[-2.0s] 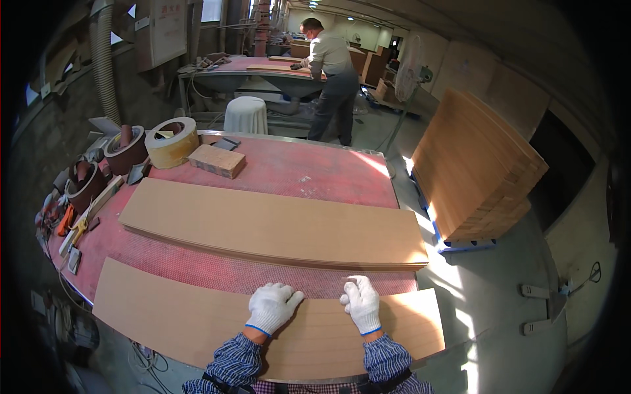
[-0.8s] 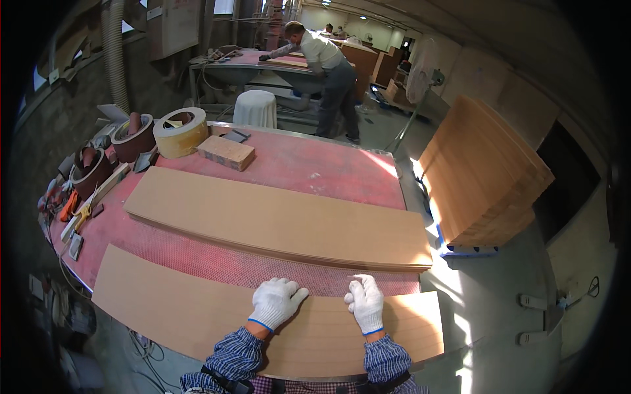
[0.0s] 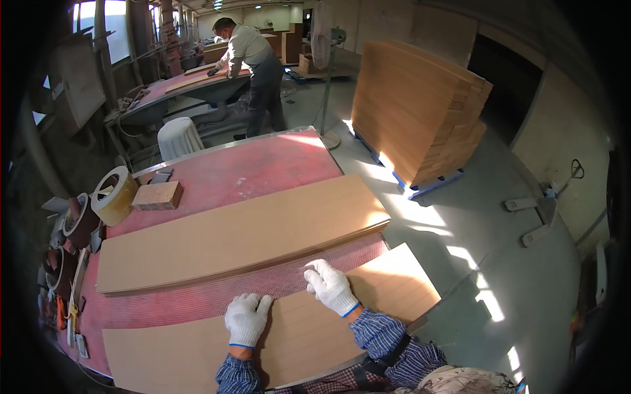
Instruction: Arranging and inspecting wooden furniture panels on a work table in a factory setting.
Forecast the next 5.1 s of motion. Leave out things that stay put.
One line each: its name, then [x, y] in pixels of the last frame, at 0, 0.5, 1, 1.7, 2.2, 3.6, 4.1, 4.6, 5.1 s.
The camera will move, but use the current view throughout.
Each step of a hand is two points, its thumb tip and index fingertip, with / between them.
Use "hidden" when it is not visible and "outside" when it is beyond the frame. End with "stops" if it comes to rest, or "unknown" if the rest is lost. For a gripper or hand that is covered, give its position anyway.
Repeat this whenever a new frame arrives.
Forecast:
long light-brown wooden panel: [281, 338] [270, 341] [255, 333] [254, 338] [257, 340] stops
left hand: [269, 298]/[259, 306] [271, 295]/[261, 302] [276, 289]/[267, 293] [282, 295]/[272, 296] stops
right hand: [307, 273]/[308, 270] [309, 270]/[308, 268] [397, 267]/[394, 270] [421, 273]/[423, 272] [420, 273]/[424, 271] stops

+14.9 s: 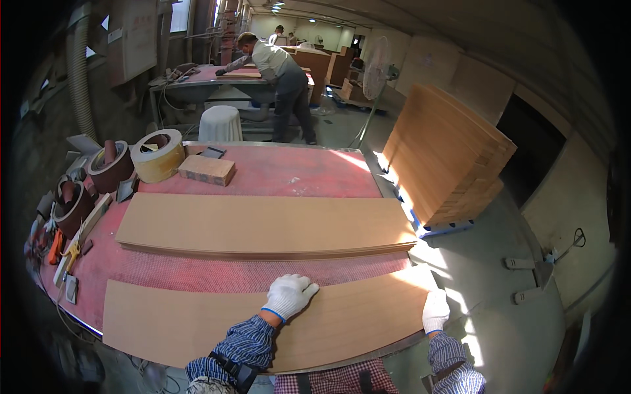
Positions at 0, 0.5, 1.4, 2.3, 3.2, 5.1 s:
long light-brown wooden panel: [276, 328] [275, 329] [274, 330] [275, 328] [273, 329] [300, 323]
right hand: [432, 293]/[435, 294] [432, 293]/[435, 293] [430, 294]/[432, 295] [431, 294]/[433, 296] [430, 294]/[433, 295] [416, 308]/[419, 305]

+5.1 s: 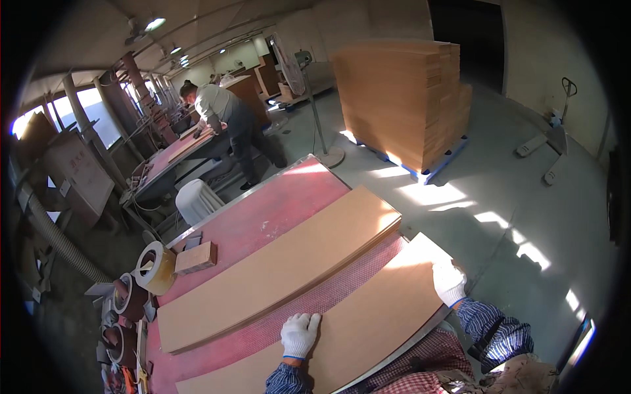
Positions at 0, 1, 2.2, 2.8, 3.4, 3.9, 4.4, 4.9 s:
long light-brown wooden panel: [330, 342] [345, 340] [326, 345] [326, 348] [345, 350] [346, 348] [345, 351] [333, 353]
small piece of sandpaper: hidden [447, 290] [438, 228] [398, 249] [412, 252] [414, 249] [390, 275] [341, 311]
left hand: [315, 317]/[308, 323] [379, 306]/[365, 300] [392, 306]/[374, 303] [384, 338]/[385, 363] [389, 338]/[391, 364] [391, 335]/[392, 361] [391, 334]/[393, 361] [396, 323]/[398, 350]
right hand: [433, 270]/[435, 265] [454, 286]/[447, 290] [438, 227]/[437, 228] [405, 245]/[402, 247] [416, 252]/[412, 250] [417, 249]/[413, 248] [392, 275]/[388, 272] [341, 310]/[336, 304]

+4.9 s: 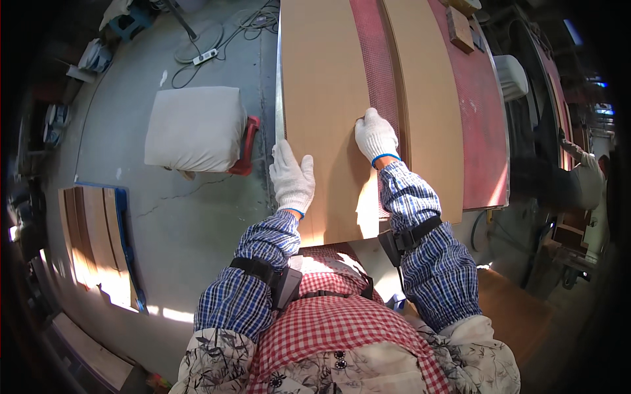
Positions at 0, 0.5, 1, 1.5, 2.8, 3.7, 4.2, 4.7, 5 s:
long light-brown wooden panel: [322, 84] [330, 98] [331, 99] [320, 90] [336, 56] [321, 99] [322, 84] [335, 66] [342, 53]
small piece of sandpaper: [360, 120] [367, 149] [366, 267] [367, 189] [375, 88] [364, 189] [361, 140] [368, 49] [366, 6]
left hand: [309, 160]/[280, 143] [315, 164]/[286, 146] [311, 155]/[282, 138] [288, 107]/[267, 95] [318, 57]/[301, 40] [298, 36]/[282, 22] [301, 45]/[284, 29] [317, 77]/[299, 55] [329, 96]/[309, 71]
right hand: [362, 120]/[370, 122] [369, 155]/[376, 153] [366, 265]/[370, 261] [366, 193]/[371, 193] [374, 90]/[384, 96] [360, 193]/[368, 195] [360, 145]/[368, 150] [367, 53]/[375, 55] [367, 6]/[374, 10]

